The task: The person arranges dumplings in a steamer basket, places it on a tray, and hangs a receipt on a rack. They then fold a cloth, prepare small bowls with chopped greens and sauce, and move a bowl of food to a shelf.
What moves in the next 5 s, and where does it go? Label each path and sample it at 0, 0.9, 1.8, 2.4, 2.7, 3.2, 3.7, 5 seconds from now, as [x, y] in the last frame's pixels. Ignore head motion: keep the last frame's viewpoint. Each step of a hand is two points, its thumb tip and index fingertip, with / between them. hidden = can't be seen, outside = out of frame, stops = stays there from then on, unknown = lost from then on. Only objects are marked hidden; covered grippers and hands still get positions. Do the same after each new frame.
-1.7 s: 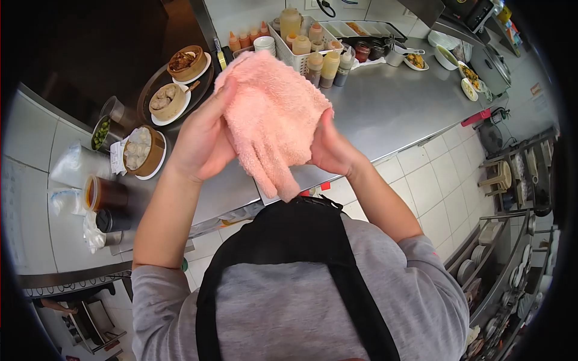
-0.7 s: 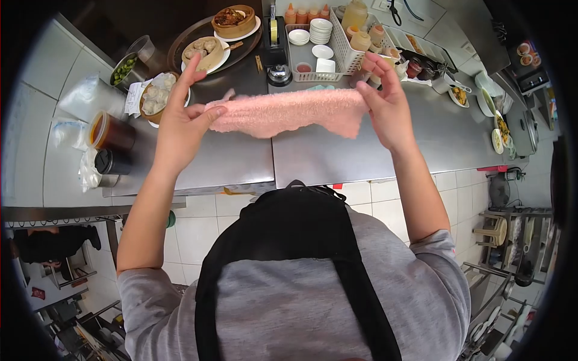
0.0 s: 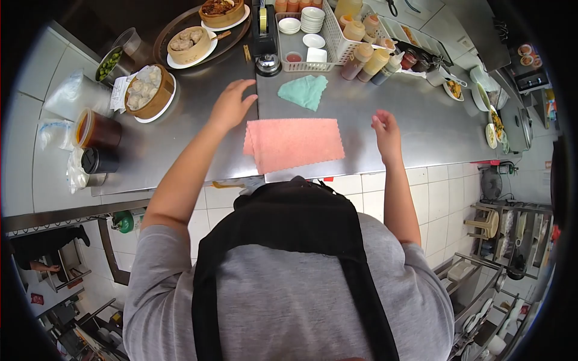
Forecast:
green cloth: [303, 91] [329, 105] [301, 152] [296, 144] stops
left hand: [257, 97]/[259, 85] [315, 73]/[325, 77] [241, 142]/[248, 130] [201, 127]/[198, 118] [166, 146]/[160, 141] [155, 151]/[153, 152] [166, 249]/[150, 231] [246, 59]/[245, 53]
right hand: [371, 117]/[374, 112] [348, 103]/[339, 92] [344, 122]/[346, 121] [319, 112]/[318, 108] [316, 108]/[316, 107] [249, 119]/[246, 115] [264, 176]/[255, 170] [380, 220]/[388, 210]

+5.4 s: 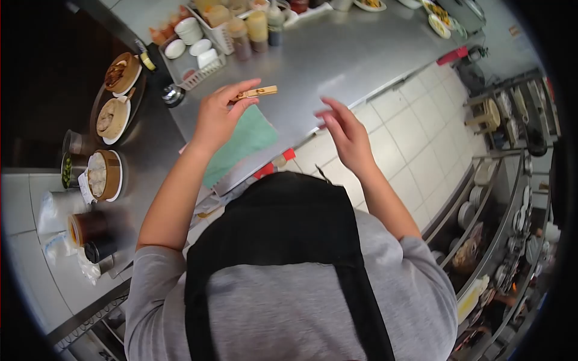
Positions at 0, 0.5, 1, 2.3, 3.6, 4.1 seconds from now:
wooden clothespin: [257, 92] [320, 165] [284, 176] hidden hidden hidden
left hand: [251, 102]/[255, 85] [305, 172]/[300, 167] [266, 183]/[258, 170] [263, 175]/[259, 160] [145, 271]/[144, 263] [120, 352]/[118, 347]
right hand: [324, 121]/[322, 105] [323, 172]/[320, 176] [282, 179]/[281, 178] [280, 183]/[279, 185] [268, 169]/[267, 169] [269, 169]/[268, 168]

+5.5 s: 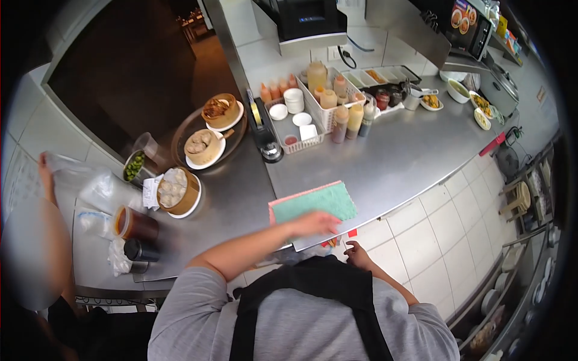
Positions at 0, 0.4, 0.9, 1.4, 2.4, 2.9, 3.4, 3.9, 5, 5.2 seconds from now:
small white sauce bowl: [302, 119] [302, 119] [302, 119] [303, 102] [354, 150] [355, 153] [355, 153] [355, 153] [276, 168] [255, 172]
small white sauce bowl: hidden hidden hidden [293, 102] [337, 154] [340, 160] [337, 163] [339, 162] [264, 179] [249, 185]
small metal spoon: hidden hidden hidden hidden [367, 79] [369, 128] [362, 150] [352, 155] hidden hidden
left hand: [333, 224]/[337, 223] [299, 124]/[299, 118] [293, 118]/[295, 114] [302, 114]/[302, 110] [358, 162]/[346, 145] [353, 172]/[333, 145] [344, 174]/[327, 156] [345, 174]/[330, 154] [277, 181]/[279, 177] [263, 181]/[261, 180]
right hand: [345, 251]/[346, 243] [385, 224]/[383, 223] [403, 122]/[402, 123] [356, 75]/[355, 76] [375, 78]/[370, 79] [380, 126]/[373, 126] [372, 150]/[365, 150] [365, 153]/[358, 152] [359, 85]/[355, 83] [360, 82]/[358, 79]

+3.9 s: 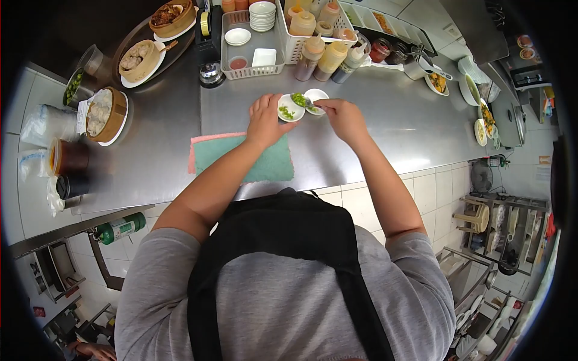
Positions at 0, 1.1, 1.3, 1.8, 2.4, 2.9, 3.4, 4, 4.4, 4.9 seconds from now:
small white sauce bowl: [316, 101] [208, 97] [185, 98] stops
small white sauce bowl: [290, 107] [188, 110] [173, 115] [187, 121] stops
orange sauce squeeze bottle: [294, 14] [294, 14] [294, 14] [303, 23] [377, 53] [255, 99] [224, 90] [222, 77] [227, 77] [223, 99]
left hand: [294, 124]/[281, 94] [204, 115]/[207, 109] [190, 110]/[189, 110] [172, 125]/[162, 119] [179, 138]/[166, 126] [178, 138]/[167, 129] [182, 139]/[166, 128] [186, 141]/[164, 127] unknown
right hand: [328, 107]/[320, 102] [358, 23]/[354, 20] [360, 19]/[358, 15] [298, 32]/[310, 11] [412, 13]/outside [258, 70]/[245, 70] [202, 101]/[220, 65] [204, 84]/[196, 77] [210, 83]/[204, 76] [207, 119]/[197, 93]

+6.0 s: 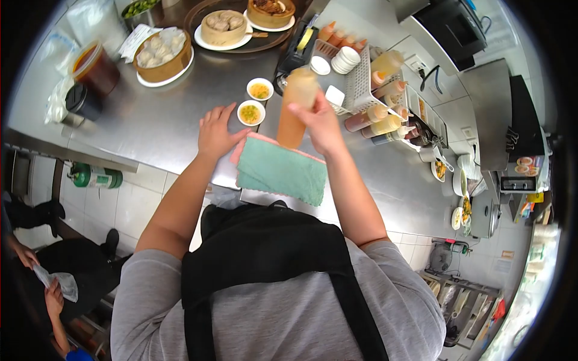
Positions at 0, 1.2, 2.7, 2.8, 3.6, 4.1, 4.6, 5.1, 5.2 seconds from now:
small white sauce bowl: [320, 65] [321, 64] [381, 173] [381, 173] [383, 166] [413, 163] [413, 169] [362, 168] [341, 169]
orange sauce squeeze bottle: [296, 108] [376, 77] stops
pinch of shredded ginger: hidden hidden hidden hidden hidden [413, 160] [415, 165] [362, 173] [345, 175]
left hand: [246, 131]/[234, 104] [247, 130]/[234, 102] [373, 184]/[376, 159] [374, 185]/[376, 160] [380, 177]/[377, 155] [409, 174]/[407, 150] [408, 182]/[408, 154] [354, 185]/[357, 151] [337, 185]/[337, 151]
right hand: [290, 107]/[300, 86] [321, 72]/[319, 70] [436, 127]/[436, 130] [436, 126]/[436, 129] [456, 134]/[451, 131] [423, 159]/[421, 154] [422, 167]/[425, 160] [365, 186]/[366, 179] [359, 180]/[359, 172]

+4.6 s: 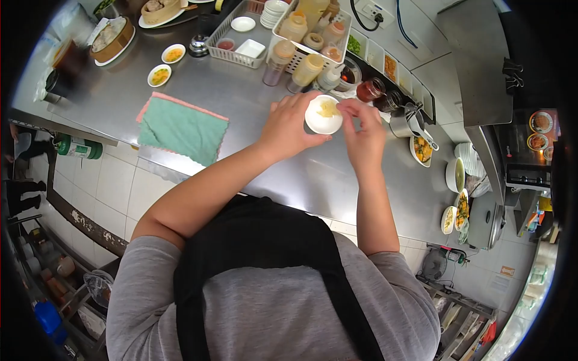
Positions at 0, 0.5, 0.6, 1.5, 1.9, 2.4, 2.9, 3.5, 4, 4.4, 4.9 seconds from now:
small white sauce bowl: [323, 115] [214, 107] [196, 112] [179, 119] stops
dark sauce squeeze bottle: hidden hidden hidden [316, 33] [326, 26] [278, 81] [247, 81] [215, 97] [212, 125] [211, 126] [210, 135]
pinch of shredded ginger: [327, 109] [183, 105] [166, 110] [174, 119] stops
left hand: [326, 138]/[319, 95] [214, 133]/[210, 88] [198, 134]/[194, 92] [180, 135]/[175, 104] [180, 135]/[175, 105] stops
right hand: [344, 113]/[345, 101] [193, 124]/[182, 112] [184, 116]/[174, 104] [327, 22]/[339, 20] [356, 32]/[345, 10] [291, 55]/[318, 64] [250, 62]/[281, 82] [207, 102]/[218, 77] [191, 139]/[203, 118] [191, 140]/[201, 122] [188, 143]/[203, 128]

